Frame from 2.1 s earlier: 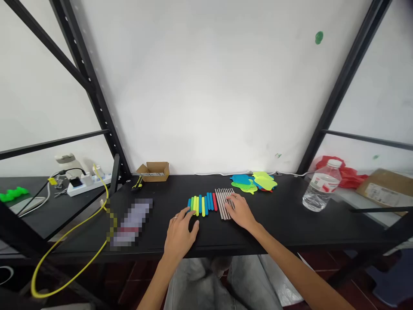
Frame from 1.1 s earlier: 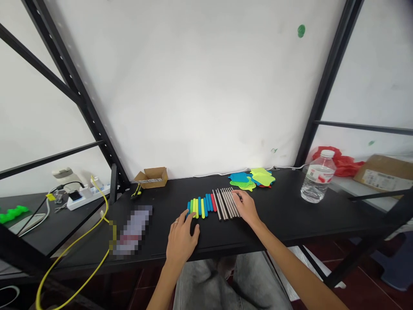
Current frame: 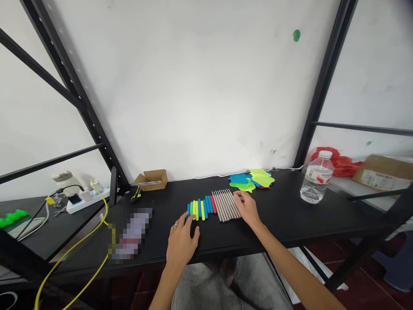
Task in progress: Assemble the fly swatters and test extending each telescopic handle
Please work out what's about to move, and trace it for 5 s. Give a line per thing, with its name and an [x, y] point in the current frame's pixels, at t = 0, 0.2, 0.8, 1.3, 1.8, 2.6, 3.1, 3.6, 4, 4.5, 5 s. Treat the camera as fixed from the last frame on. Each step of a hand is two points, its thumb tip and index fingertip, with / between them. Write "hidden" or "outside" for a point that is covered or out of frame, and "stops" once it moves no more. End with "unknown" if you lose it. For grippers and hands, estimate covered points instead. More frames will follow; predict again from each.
blue handle grip: [188, 209] [188, 209] [188, 209] [188, 209] [184, 215] [182, 209] [208, 214] [209, 210] stops
telescopic metal rod: hidden hidden [236, 204] [236, 204] [236, 204] [237, 205] [240, 190] [231, 192] [231, 193] [231, 192] [227, 196]
left hand: [196, 226]/[196, 217] [196, 226]/[195, 216] [188, 223]/[187, 214] [186, 223]/[185, 213] [184, 224]/[183, 213] [179, 218]/[180, 218] [201, 222]/[203, 221] stops
right hand: [236, 195]/[233, 195] [237, 195]/[234, 195] [239, 196]/[235, 194] [240, 198]/[240, 201] unknown

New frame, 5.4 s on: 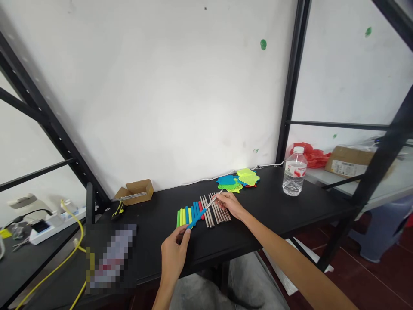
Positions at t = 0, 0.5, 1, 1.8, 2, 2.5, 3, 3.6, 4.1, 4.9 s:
blue handle grip: [196, 220] [193, 220] [195, 222] [195, 223] [194, 223] [186, 233] [187, 232] [186, 232] [186, 231] [189, 229]
telescopic metal rod: [212, 201] [210, 203] [211, 206] [211, 206] [211, 206] [201, 214] stops
blue swatter head: [226, 180] [226, 180] [226, 180] [226, 180] [226, 180] [223, 181] [221, 184] [227, 178] [225, 191] [221, 196]
right hand: [218, 194]/[213, 198] [219, 193]/[217, 195] [218, 196]/[220, 201] [218, 196]/[225, 203] [217, 197]/[224, 204] [223, 186]/[222, 181] [223, 190]/[224, 186] [235, 173]/[234, 174] [224, 180]/[224, 181] [219, 184]/[219, 185]

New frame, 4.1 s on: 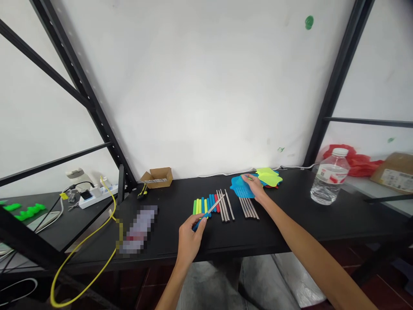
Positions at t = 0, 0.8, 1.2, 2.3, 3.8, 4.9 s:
blue handle grip: [203, 219] [205, 218] [203, 223] [181, 196] [178, 202] [178, 202]
telescopic metal rod: [216, 203] [219, 203] [220, 209] [194, 185] [194, 190] [194, 190]
blue swatter head: [242, 187] [238, 191] [240, 194] [209, 171] [205, 180] [205, 180]
green handle grip: [194, 207] [194, 207] [194, 207] [194, 207] [197, 204] [207, 187]
left hand: [205, 219]/[207, 216] [207, 219]/[209, 216] [207, 221]/[209, 219] [186, 195]/[186, 194] [196, 206]/[192, 201] [202, 191]/[206, 185]
right hand: [243, 175]/[243, 177] [238, 179]/[237, 180] [238, 181]/[235, 180] [248, 174]/[243, 177] [242, 191]/[241, 187] [242, 177]/[245, 180]

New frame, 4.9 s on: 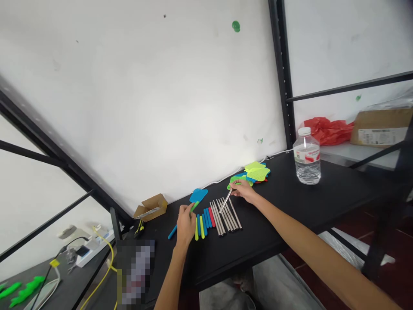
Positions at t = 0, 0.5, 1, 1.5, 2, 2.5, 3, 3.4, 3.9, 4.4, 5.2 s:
green handle grip: [194, 208] [202, 208] [203, 212] [195, 210] [192, 210] [192, 210] [192, 210] [192, 211] [192, 211] [193, 211] [196, 210]
telescopic metal rod: [226, 200] [219, 197] [216, 203] [206, 196] [204, 195] [205, 195] [204, 196] [204, 197] stops
green swatter head: [237, 181] [237, 181] [237, 181] [234, 184] [234, 175] [233, 169] [225, 178] [224, 179] [220, 181] [219, 183] [221, 180]
left hand: [191, 213]/[194, 205] [201, 213]/[205, 205] [204, 214]/[208, 206] [198, 209]/[199, 204] [196, 209]/[197, 204] [196, 209]/[198, 204] [196, 209]/[197, 204] [196, 210]/[197, 205] [196, 210]/[199, 206] [197, 210]/[199, 205] [200, 211]/[202, 204]
right hand: [228, 184]/[232, 185] [227, 183]/[231, 186] [219, 195]/[225, 194] [233, 192]/[234, 182] [236, 180]/[236, 174] [236, 176]/[242, 169] [230, 183]/[234, 173] [228, 183]/[232, 173] [225, 186]/[228, 176] [223, 187]/[228, 179] [222, 188]/[220, 186]

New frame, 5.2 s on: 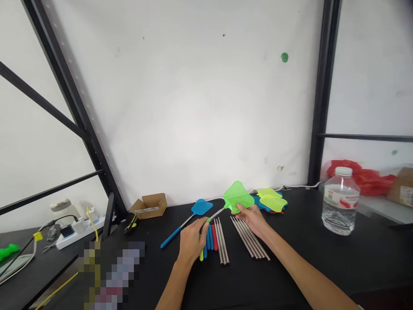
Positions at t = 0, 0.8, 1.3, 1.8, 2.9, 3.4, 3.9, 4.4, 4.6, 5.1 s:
green handle grip: [206, 222] hidden hidden [174, 226] [175, 232] [169, 241] stops
telescopic metal rod: [217, 213] [214, 219] [209, 217] [183, 216] [184, 221] stops
green swatter head: [237, 197] [234, 202] [229, 202] [197, 201] [198, 207] stops
yellow handle grip: hidden [182, 248] [182, 248] [182, 248] [182, 248] [188, 240] [197, 234] [203, 236] stops
telescopic metal rod: hidden hidden hidden hidden hidden hidden [239, 224] [225, 219] stops
left hand: [207, 225]/[211, 218] [211, 225]/[214, 217] [202, 222]/[205, 216] [175, 226]/[178, 220] [178, 231]/[179, 225] [187, 244]/[189, 234] [195, 237]/[198, 229] [198, 241]/[204, 233] stops
right hand: [238, 206]/[234, 203] [233, 212]/[229, 209] [235, 206]/[233, 206] [238, 203]/[235, 205] [243, 213]/[246, 216] [239, 225]/[247, 230] [245, 202]/[245, 207] [238, 205]/[241, 208] [237, 206]/[241, 209] [232, 211]/[235, 214]

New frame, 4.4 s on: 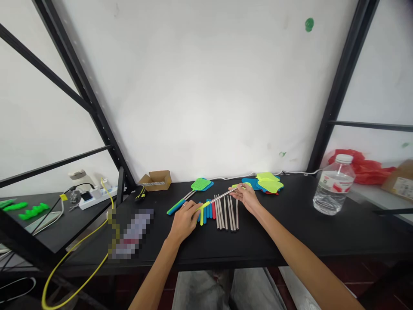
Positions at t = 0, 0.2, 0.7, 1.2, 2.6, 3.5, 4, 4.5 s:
yellow handle grip: [203, 206] [203, 205] [205, 205] [197, 200] [197, 201] [199, 203] [198, 205] [197, 202]
telescopic metal rod: [223, 195] [222, 194] [222, 196] [211, 188] [213, 191] stops
yellow swatter head: [239, 187] [239, 187] [239, 187] [242, 188] [242, 179] [237, 178] [235, 180] [232, 180]
left hand: [199, 210]/[204, 204] [199, 210]/[204, 203] [199, 210]/[205, 203] [193, 205]/[196, 201] [192, 206]/[197, 202] [194, 207]/[199, 203] [193, 209]/[199, 205] [191, 206]/[196, 203]
right hand: [236, 184]/[239, 186] [236, 185]/[239, 187] [230, 188]/[233, 191] [243, 186]/[248, 183] [242, 183]/[244, 183] [234, 187]/[234, 186] [234, 190]/[234, 192] [231, 190]/[230, 190]

